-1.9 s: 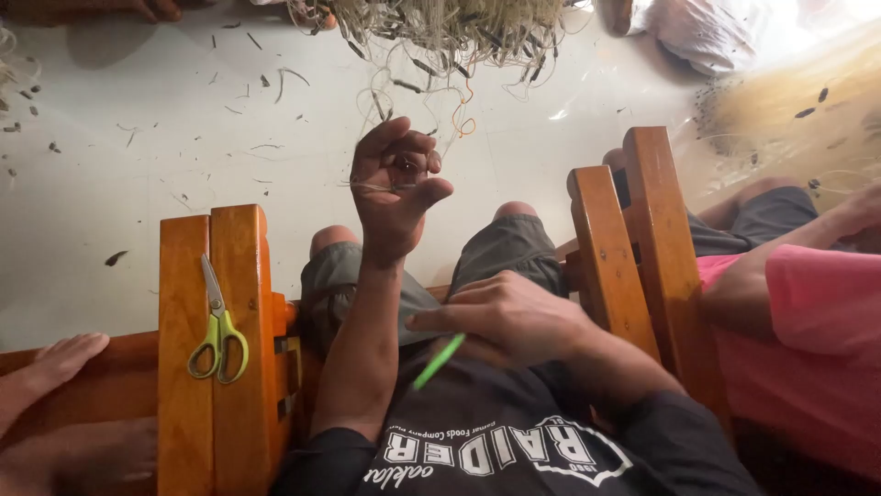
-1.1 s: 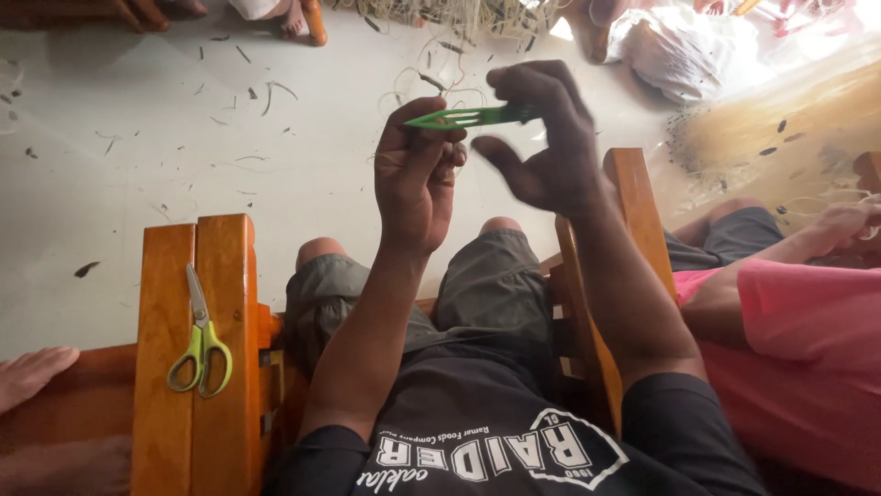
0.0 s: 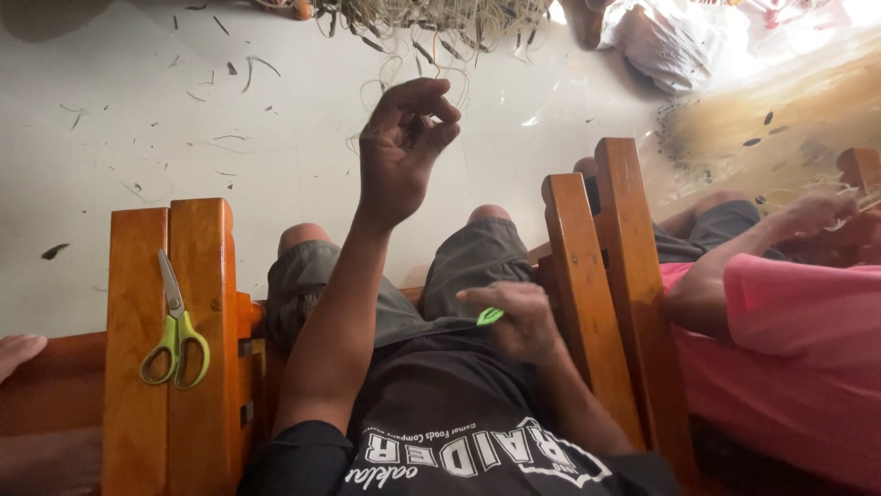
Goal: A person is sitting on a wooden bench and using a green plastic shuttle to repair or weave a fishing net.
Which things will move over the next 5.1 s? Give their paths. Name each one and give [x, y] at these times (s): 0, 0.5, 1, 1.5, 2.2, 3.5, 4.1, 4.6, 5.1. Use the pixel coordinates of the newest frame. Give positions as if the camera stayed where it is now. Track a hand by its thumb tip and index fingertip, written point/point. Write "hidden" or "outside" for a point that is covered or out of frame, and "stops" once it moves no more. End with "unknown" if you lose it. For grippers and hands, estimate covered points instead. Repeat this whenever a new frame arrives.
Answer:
green plastic netting shuttle: [491, 316] [510, 132] [453, 195] [531, 167] [502, 190] [507, 204] [728, 343] [738, 208] [743, 122]
nylon fishing net with weights: [424, 55] [423, 76] [439, 81] [445, 70] [435, 51] [420, 64] [413, 61] [418, 41] [398, 52]
left hand: [455, 128]/[442, 88] [418, 158]/[456, 113] [431, 160]/[479, 130] [505, 157]/[509, 104] [393, 119]/[402, 115] [394, 136]/[416, 133] [383, 131]/[401, 138] [436, 102]/[404, 94] [383, 89]/[381, 117]
right hand: [492, 306]/[465, 293] [516, 122]/[532, 110] [465, 202]/[484, 156] [501, 144]/[498, 113] [515, 143]/[485, 145] [468, 205]/[459, 214] [626, 329]/[581, 306] unknown

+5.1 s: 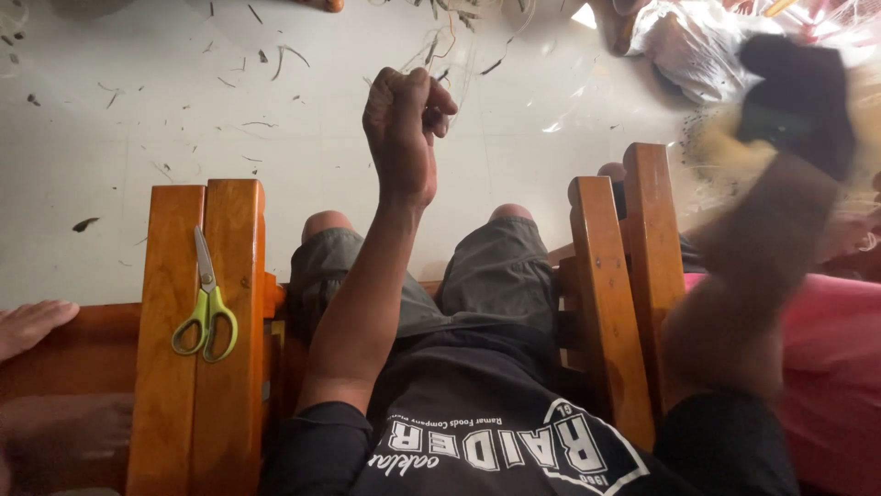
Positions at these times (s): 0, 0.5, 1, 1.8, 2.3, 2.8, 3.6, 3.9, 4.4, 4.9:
green plastic netting shuttle: [787, 127] [501, 98] hidden hidden hidden hidden [518, 136] [498, 149] [574, 339] [525, 191]
nylon fishing net with weights: [440, 41] [444, 51] [447, 72] [473, 84] [469, 89] [477, 84] [444, 90] [455, 93] [477, 85] [472, 84]
left hand: [423, 78]/[418, 106] [433, 98]/[426, 126] [422, 111]/[429, 126] [428, 122]/[435, 144] [433, 140]/[429, 152] [437, 147]/[422, 149] [396, 143]/[416, 172] [386, 124]/[431, 176] [413, 132]/[455, 167] [479, 157]/[458, 161]
right hand: [791, 142]/[764, 73] [494, 96]/[511, 94] [817, 182]/[794, 127] unknown

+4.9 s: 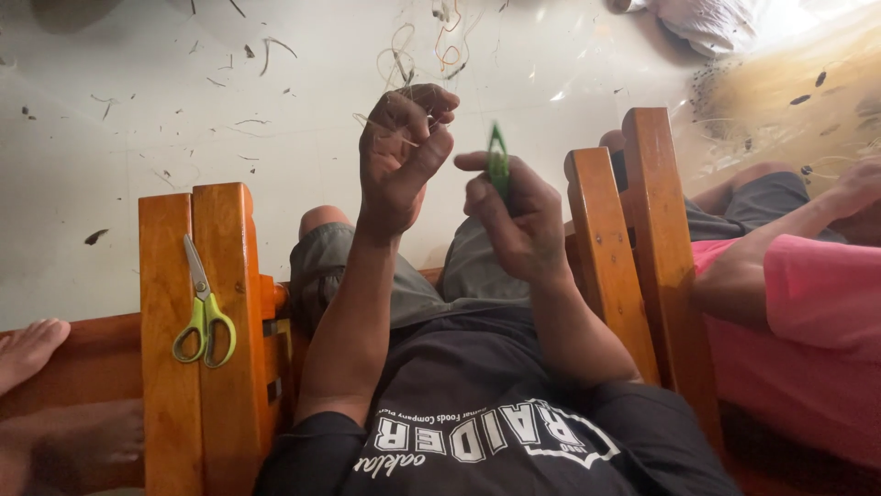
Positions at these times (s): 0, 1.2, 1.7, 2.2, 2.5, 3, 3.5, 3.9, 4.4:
green plastic netting shuttle: [498, 168] [576, 356] [712, 128] [539, 27] [502, 67] [357, 368] [525, 149] [502, 96] [699, 257]
nylon fishing net with weights: [427, 55] [418, 61] [420, 59] [439, 65] [449, 69] [448, 36] [446, 42] [440, 42] [439, 32]
left hand: [444, 135]/[422, 142] [426, 136]/[411, 144] [445, 115]/[398, 137] [490, 142]/[475, 153] [501, 146]/[483, 155] [492, 118]/[460, 80] [364, 116]/[404, 70] [392, 139]/[414, 84] [397, 107]/[443, 77]
right hand: [471, 189]/[458, 164] [522, 337]/[498, 326] [680, 79]/[646, 92] outside/[623, 29] [535, 43]/[580, 63] [362, 335]/[350, 327] [538, 160]/[519, 127] [516, 101]/[508, 91] [481, 151]/[477, 118]

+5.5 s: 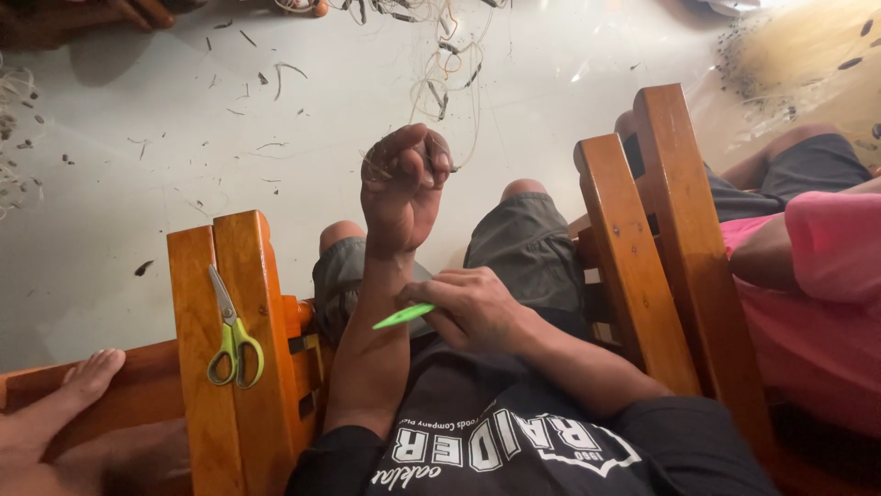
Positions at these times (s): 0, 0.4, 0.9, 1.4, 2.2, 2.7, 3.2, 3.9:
green plastic netting shuttle: [416, 313] [432, 381] [418, 314] [415, 360] [473, 100] [824, 106] [517, 273] [494, 85]
nylon fishing net with weights: [443, 83] [423, 67] [415, 75] [413, 71] [399, 58] [430, 21] [402, 41] [394, 63]
left hand: [413, 161]/[418, 124] [410, 130]/[406, 110] [412, 169]/[405, 148] [456, 182]/[436, 148] [396, 122]/[416, 130] [461, 99]/[466, 84] [458, 103]/[460, 98] [398, 141]/[455, 133]
right hand: [421, 305]/[400, 298] [406, 358]/[382, 348] [407, 311]/[392, 303] [415, 355]/[399, 343] [471, 100]/[477, 69] [811, 121]/[825, 112] [502, 275]/[487, 269] [496, 70]/[514, 42]

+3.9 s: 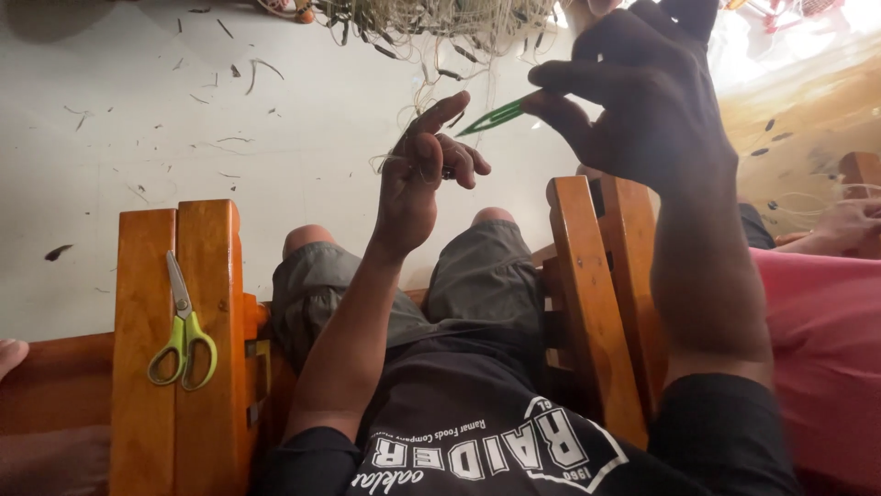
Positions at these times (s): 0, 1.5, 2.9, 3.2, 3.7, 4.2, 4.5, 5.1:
green plastic netting shuttle: [516, 109] [516, 212] [587, 180] [584, 189] [584, 193] [586, 198] [577, 186] [591, 252]
nylon fishing net with weights: [434, 72] [442, 100] [449, 81] [469, 79] [471, 86] [490, 81] [482, 63] [453, 66]
left hand: [428, 143]/[474, 146] [382, 125]/[398, 138] [408, 133]/[442, 131] [464, 159]/[462, 126] [471, 149]/[483, 131] [464, 138]/[479, 146] [460, 138]/[475, 146] [450, 137]/[458, 153]
right hand: [521, 95]/[540, 74] [488, 225]/[463, 218] [553, 178]/[532, 186] [552, 183]/[531, 190] [550, 188]/[532, 189] [542, 191]/[527, 184] [532, 185]/[519, 178] [552, 237]/[531, 231]

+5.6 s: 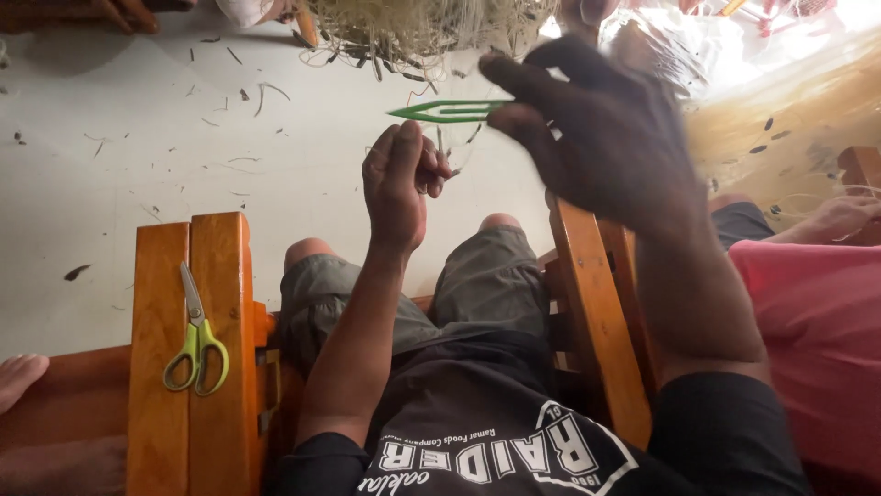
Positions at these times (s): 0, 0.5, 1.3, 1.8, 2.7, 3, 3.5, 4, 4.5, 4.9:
green plastic netting shuttle: [482, 110] [497, 130] [511, 120] [523, 112] [522, 100] [522, 95] [461, 235] [486, 172] [469, 199] [539, 165]
nylon fishing net with weights: [427, 85] [405, 93] [442, 100] [420, 93] [434, 110] [407, 113] [429, 110] [428, 103] [467, 94] [450, 90]
left hand: [411, 128]/[425, 165] [409, 132]/[423, 171] [389, 137]/[415, 172] [389, 131]/[416, 161] [400, 154]/[413, 181] [401, 184]/[411, 200] [403, 174]/[401, 189] [411, 166]/[427, 185] [431, 150]/[463, 188] [442, 153]/[452, 171]
right hand: [486, 133]/[487, 89] [503, 126]/[521, 127] [602, 120]/[591, 95] [501, 153]/[519, 168] [525, 46]/[547, 75] [478, 121]/[456, 123] [471, 256]/[460, 241] [504, 171]/[499, 166] [471, 194]/[462, 200] [526, 188]/[514, 163]

